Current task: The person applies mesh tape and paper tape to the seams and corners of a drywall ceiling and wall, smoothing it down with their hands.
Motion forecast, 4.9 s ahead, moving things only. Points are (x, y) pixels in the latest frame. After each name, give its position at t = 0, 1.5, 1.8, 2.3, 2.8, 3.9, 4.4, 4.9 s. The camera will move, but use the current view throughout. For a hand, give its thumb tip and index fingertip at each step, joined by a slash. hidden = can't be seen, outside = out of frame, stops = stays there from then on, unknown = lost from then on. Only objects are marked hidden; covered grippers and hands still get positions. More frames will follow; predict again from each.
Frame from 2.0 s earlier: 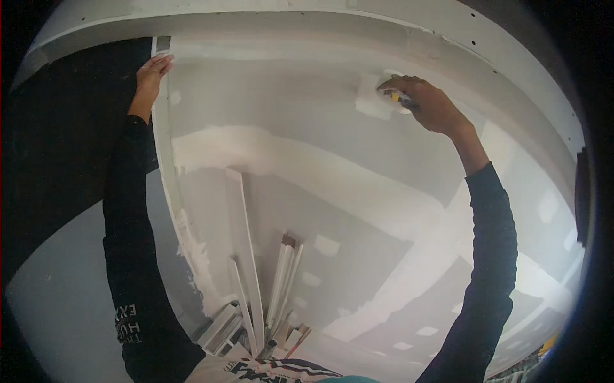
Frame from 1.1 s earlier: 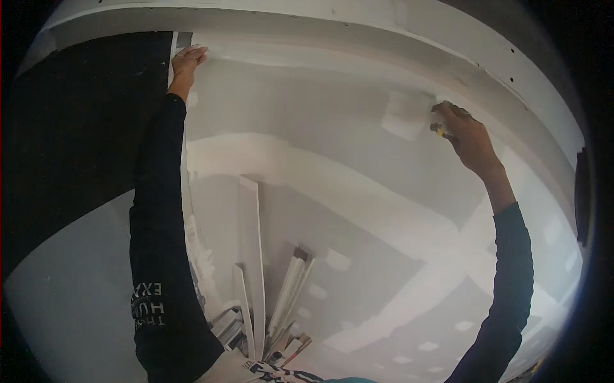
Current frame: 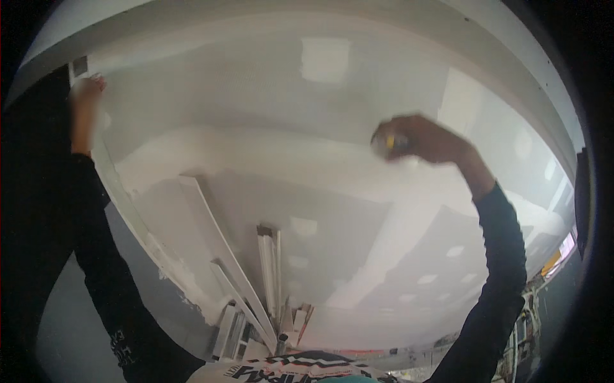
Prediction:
yellow and black utility knife: (393, 142) (367, 330) (364, 329) (377, 339) (373, 326) (358, 324) (363, 326) (367, 327)
roll of white mesh tape: (382, 144) (345, 344) (342, 345) (343, 345) (342, 344) (346, 342) stops
left hand: (100, 77)/(100, 74) (352, 348)/(339, 311) (346, 353)/(343, 316) (347, 350)/(344, 319) (346, 350)/(341, 317) (350, 351)/(349, 314) stops
right hand: (388, 155)/(378, 138) (352, 337)/(350, 320) (350, 336)/(347, 321) (373, 336)/(369, 335) (381, 339)/(373, 324) (370, 328)/(365, 319) (376, 328)/(372, 319) (379, 329)/(377, 322)

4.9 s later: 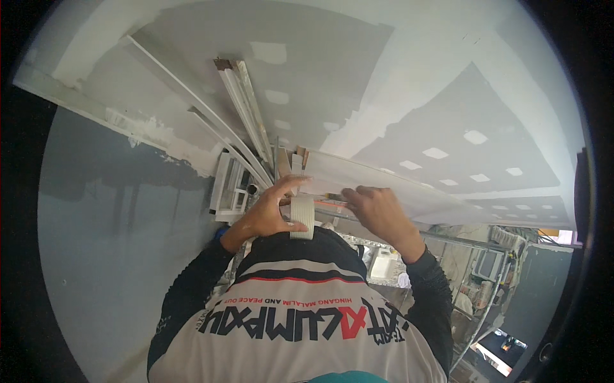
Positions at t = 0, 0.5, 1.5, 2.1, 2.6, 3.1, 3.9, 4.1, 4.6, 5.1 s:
yellow and black utility knife: (334, 197) (350, 195) (370, 202) (352, 256) hidden hidden hidden hidden hidden hidden
roll of white mesh tape: (302, 217) (294, 215) (278, 217) (260, 237) (247, 244) (284, 218) (252, 217) (250, 212) (247, 200) (244, 189)
strip of white mesh tape: hidden hidden hidden hidden hidden hidden (230, 162) (211, 174) (186, 167) (192, 147)
left hand: (305, 226)/(309, 178) (299, 218)/(290, 171) (273, 220)/(263, 176) (244, 243)/(259, 195) (230, 249)/(249, 202) (280, 218)/(269, 179) (231, 173)/(220, 175) (220, 183)/(205, 166) (196, 175)/(188, 139) (195, 159)/(196, 118)
right hand: (350, 204)/(349, 193) (361, 200)/(359, 202) (365, 203)/(361, 198) (349, 249)/(345, 247) (355, 246)/(348, 246) (334, 210)/(330, 202) (259, 226)/(243, 197) (249, 201)/(235, 183) (251, 198)/(241, 183) (259, 205)/(246, 181)

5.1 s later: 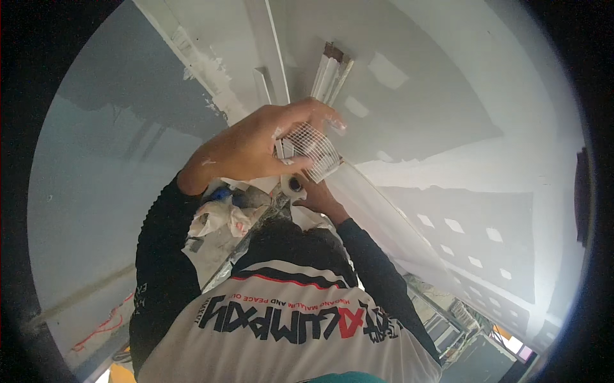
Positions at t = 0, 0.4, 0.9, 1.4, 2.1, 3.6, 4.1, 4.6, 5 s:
strip of white mesh tape: (313, 151) (336, 167) (357, 150) (374, 125) hidden hidden hidden hidden hidden
left hand: (308, 164)/(335, 125) (321, 165)/(358, 136) (255, 117)/(266, 105) (189, 81)/(195, 73) unknown
right hand: (297, 203)/(295, 174) (343, 177)/(356, 156) (396, 170)/(393, 164) (449, 153)/(451, 136) unknown

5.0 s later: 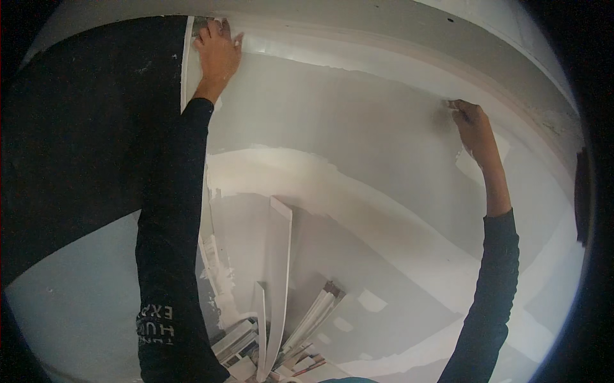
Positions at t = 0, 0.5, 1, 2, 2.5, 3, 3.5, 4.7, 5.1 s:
strip of white mesh tape: (338, 55) (335, 52) (335, 51) (335, 54) (332, 50) (335, 48) (329, 50) (407, 121) (383, 130)
left hand: (239, 32)/(225, 16) (252, 33)/(225, 19) (245, 45)/(231, 23) (231, 48)/(233, 25) (243, 47)/(236, 24) (282, 51)/(278, 23) (258, 46)/(246, 23) (363, 104)/(363, 101) (333, 121)/(333, 118)
right hand: (457, 109)/(452, 101) (454, 107)/(450, 100) (456, 106)/(452, 97) (461, 113)/(453, 103) (458, 104)/(449, 88) (463, 108)/(453, 89) (453, 109)/(444, 90) (456, 144)/(451, 137) (433, 150)/(430, 141)

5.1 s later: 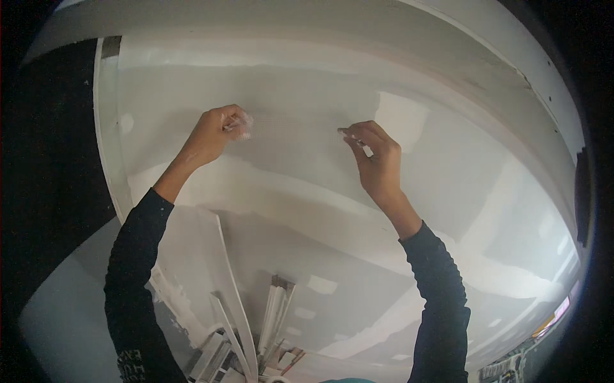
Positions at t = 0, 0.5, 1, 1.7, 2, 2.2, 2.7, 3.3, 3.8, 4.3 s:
strip of white mesh tape: (295, 126) (279, 61) (303, 43) (330, 46) (334, 46) (332, 45) (332, 45) (322, 42) (293, 35) (278, 36)
left hand: (244, 125)/(244, 122) (229, 59)/(225, 57) (251, 36)/(241, 35) (271, 35)/(257, 34) (270, 35)/(258, 34) (270, 33)/(256, 32) (265, 32)/(253, 33) (265, 33)/(252, 32) (261, 32)/(249, 32) (233, 35)/(224, 33)
right hand: (349, 138)/(344, 131) (342, 73)/(338, 68) (365, 57)/(361, 51) (399, 69)/(398, 64) (402, 66)/(403, 61) (399, 64)/(401, 59) (396, 71)/(396, 59) (345, 71)/(352, 48) (305, 63)/(301, 41) (303, 58)/(302, 39)

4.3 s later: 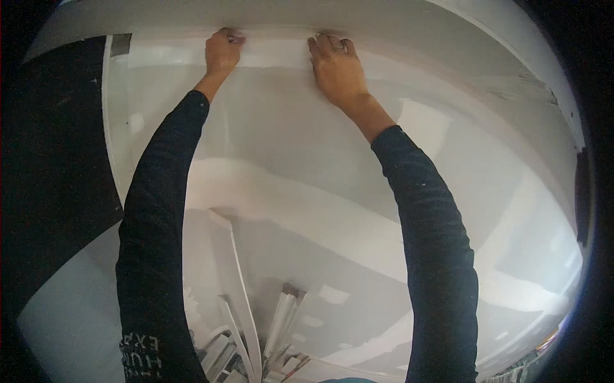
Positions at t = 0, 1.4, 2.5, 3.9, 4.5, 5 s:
strip of white mesh tape: (290, 34) (251, 36) (227, 34) (187, 41) (172, 38) (184, 39)
left hand: (245, 35)/(236, 33) (197, 36)/(187, 34) (198, 36)/(187, 36) (144, 47)/(143, 40) (143, 38)/(138, 34) (142, 55)/(147, 45)
right hand: (316, 56)/(314, 37) (273, 59)/(274, 39) (242, 60)/(240, 38) (208, 61)/(205, 37) (188, 56)/(182, 37) (199, 67)/(193, 42)

